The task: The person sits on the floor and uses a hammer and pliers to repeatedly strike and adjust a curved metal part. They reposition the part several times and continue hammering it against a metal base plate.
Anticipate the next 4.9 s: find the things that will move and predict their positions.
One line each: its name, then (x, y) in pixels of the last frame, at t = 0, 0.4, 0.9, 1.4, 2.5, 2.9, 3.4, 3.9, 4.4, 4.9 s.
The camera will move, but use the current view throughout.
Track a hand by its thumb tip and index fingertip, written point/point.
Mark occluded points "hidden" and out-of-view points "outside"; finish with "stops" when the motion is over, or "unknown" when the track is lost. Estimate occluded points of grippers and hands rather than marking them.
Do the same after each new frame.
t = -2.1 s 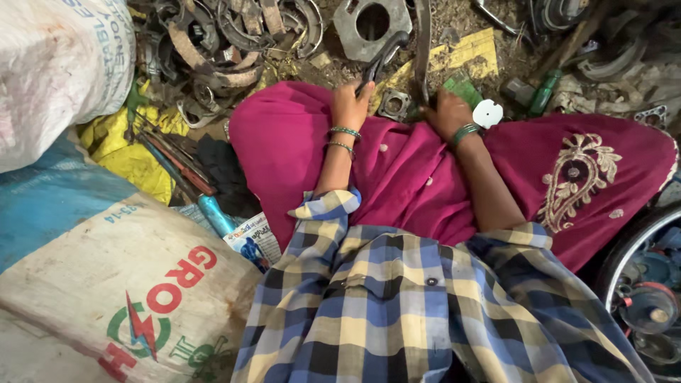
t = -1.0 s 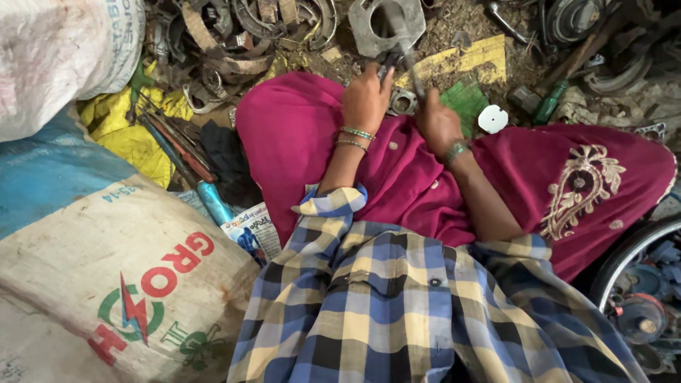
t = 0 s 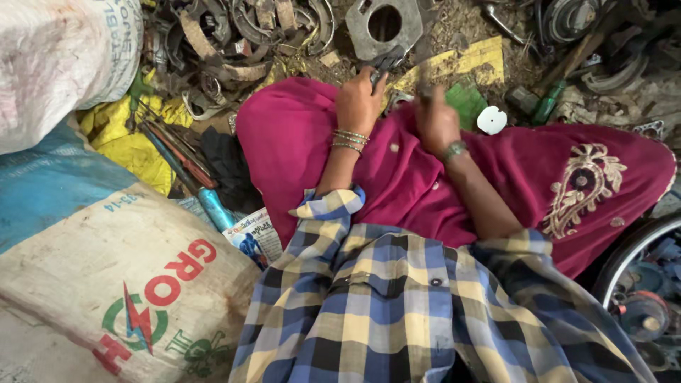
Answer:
long flat metal striking bar: (421, 53) (514, 39) (510, 47) (511, 43) (392, 43) (460, 46) (485, 70) (444, 66) (427, 66) (411, 60)
left hand: (385, 73)/(371, 73) (383, 76)/(371, 75) (386, 80)/(373, 75) (383, 79)/(369, 75) (373, 77)/(367, 87) (380, 79)/(367, 78) stops
right hand: (421, 100)/(435, 95) (441, 90)/(454, 81) (437, 92)/(450, 85) (445, 88)/(455, 80) (412, 111)/(421, 101) (434, 93)/(445, 90) (436, 95)/(448, 91) (428, 103)/(440, 94) (422, 106)/(435, 93) (421, 109)/(435, 98)

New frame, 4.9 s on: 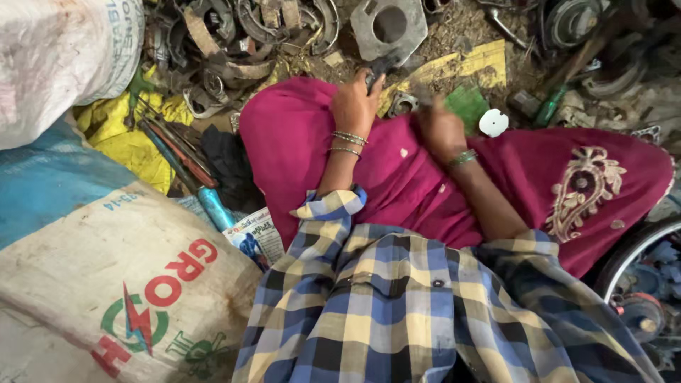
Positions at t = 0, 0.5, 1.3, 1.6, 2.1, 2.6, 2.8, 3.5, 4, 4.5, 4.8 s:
long flat metal striking bar: (413, 62) (408, 61) (518, 40) (398, 45) (415, 42) (409, 45) (501, 40) (407, 59) (405, 58) (411, 62) (446, 34)
right hand: (422, 111)/(436, 100) (421, 110)/(437, 93) (461, 84)/(470, 82) (420, 110)/(433, 103) (419, 110)/(433, 98) (417, 113)/(433, 103) (448, 93)/(461, 87) (421, 110)/(433, 91) (423, 111)/(436, 97) (419, 109)/(432, 101) (429, 94)/(441, 93)

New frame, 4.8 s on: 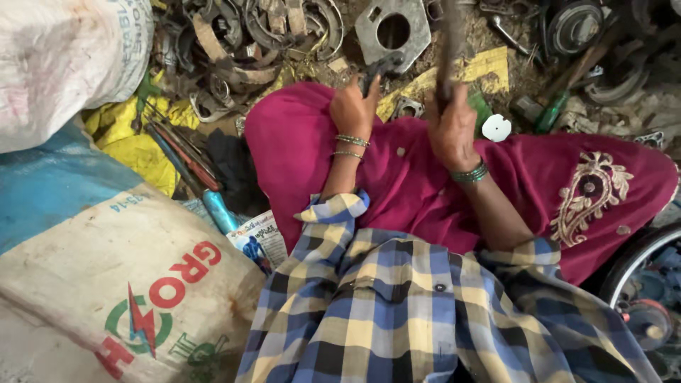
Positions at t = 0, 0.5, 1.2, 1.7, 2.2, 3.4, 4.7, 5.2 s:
long flat metal striking bar: (450, 40) (498, 37) (450, 69) (494, 69) (529, 61) (394, 47) (452, 41) (449, 41)
left hand: (378, 77)/(361, 79) (384, 78)/(369, 78) (389, 77)/(377, 80) (388, 78)/(375, 80) (388, 75)/(373, 76) (380, 80)/(366, 79) (385, 81)/(368, 83) (384, 80)/(367, 78)
right hand: (433, 99)/(445, 98) (450, 95)/(462, 93) (432, 101)/(442, 95) (448, 96)/(455, 87) (444, 96)/(454, 92) (421, 114)/(432, 108) (442, 97)/(454, 88) (444, 97)/(454, 92)

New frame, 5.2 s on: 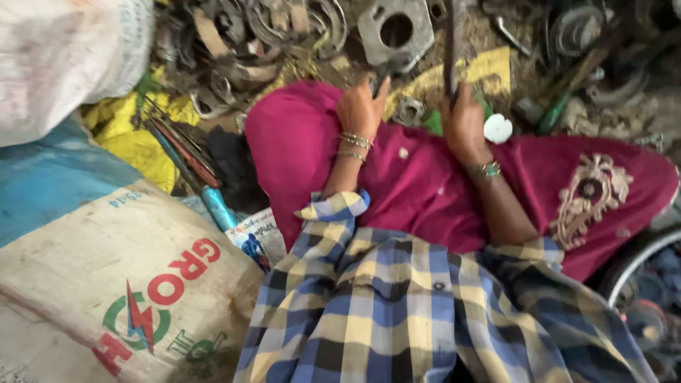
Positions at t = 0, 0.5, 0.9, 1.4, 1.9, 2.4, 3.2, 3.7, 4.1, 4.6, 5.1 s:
long flat metal striking bar: (451, 40) (444, 40) (411, 62) (494, 73) (579, 88) (590, 61) (435, 38) (424, 38) (454, 63) (467, 58) (554, 63)
dark curved metal lever: (383, 70) (380, 67) (382, 69) (387, 69) (387, 68) (392, 69) (385, 68) (385, 65) (397, 66) stops
left hand: (385, 78)/(369, 76) (382, 76)/(369, 77) (383, 76)/(371, 75) (390, 77)/(374, 75) (390, 77)/(376, 76) (396, 80)/(382, 77) (391, 75)/(372, 75) (391, 72)/(376, 77) (399, 74)/(384, 76) (402, 74)/(386, 71) (396, 75)/(378, 71)
right hand: (445, 96)/(455, 91) (437, 105)/(450, 98) (426, 106)/(437, 94) (444, 92)/(457, 88) (468, 90)/(477, 83) (462, 80)/(468, 72) (433, 95)/(445, 85) (430, 98)/(444, 91) (438, 93)/(456, 76) (447, 90)/(460, 77) (459, 82)/(470, 77)

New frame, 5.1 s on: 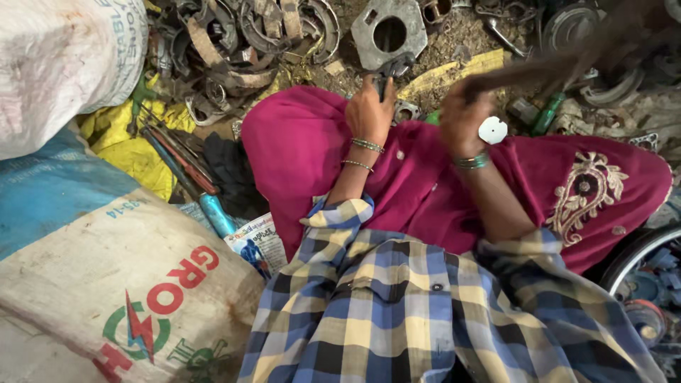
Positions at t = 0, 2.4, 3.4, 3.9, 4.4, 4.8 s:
long flat metal striking bar: (548, 66) (423, 40) (614, 36) outside (533, 1) (457, 28)
left hand: (390, 79)/(373, 75) (397, 85)/(382, 84) (400, 83)/(385, 78) (394, 84)/(377, 79) (400, 86)/(385, 84) (400, 86)/(386, 83)
right hand: (454, 85)/(465, 80) (421, 102)/(435, 89) (514, 46)/(537, 21) (507, 34)/(517, 16) (482, 44)/(493, 33) (446, 78)/(458, 69)

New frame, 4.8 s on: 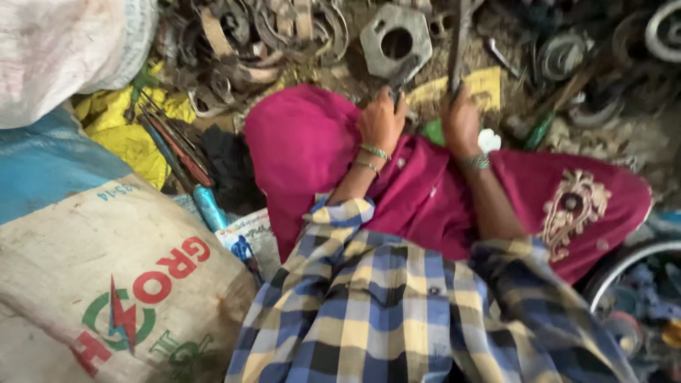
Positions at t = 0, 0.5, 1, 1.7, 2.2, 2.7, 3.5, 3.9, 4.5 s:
long flat metal striking bar: (459, 45) (442, 46) (426, 53) (469, 41) (447, 41) (427, 52) (514, 29) (427, 55) (440, 49)
dark curved metal lever: (399, 81) (397, 77) (401, 78) (397, 78) (400, 77) (401, 77) (400, 78) (399, 78) (424, 65)
left hand: (402, 95)/(388, 91) (400, 92)/(385, 88) (403, 93)/(388, 90) (401, 93)/(387, 89) (403, 92)/(389, 90) (405, 91)/(390, 86) (403, 93)/(390, 93) (401, 89)/(387, 88) (406, 99)/(407, 97)
right hand: (445, 91)/(456, 84) (435, 99)/(446, 95) (431, 100)/(442, 97) (451, 83)/(460, 76) (440, 91)/(448, 85) (449, 91)/(457, 81) (483, 60)/(489, 58) (438, 93)/(445, 85) (446, 97)/(447, 87)

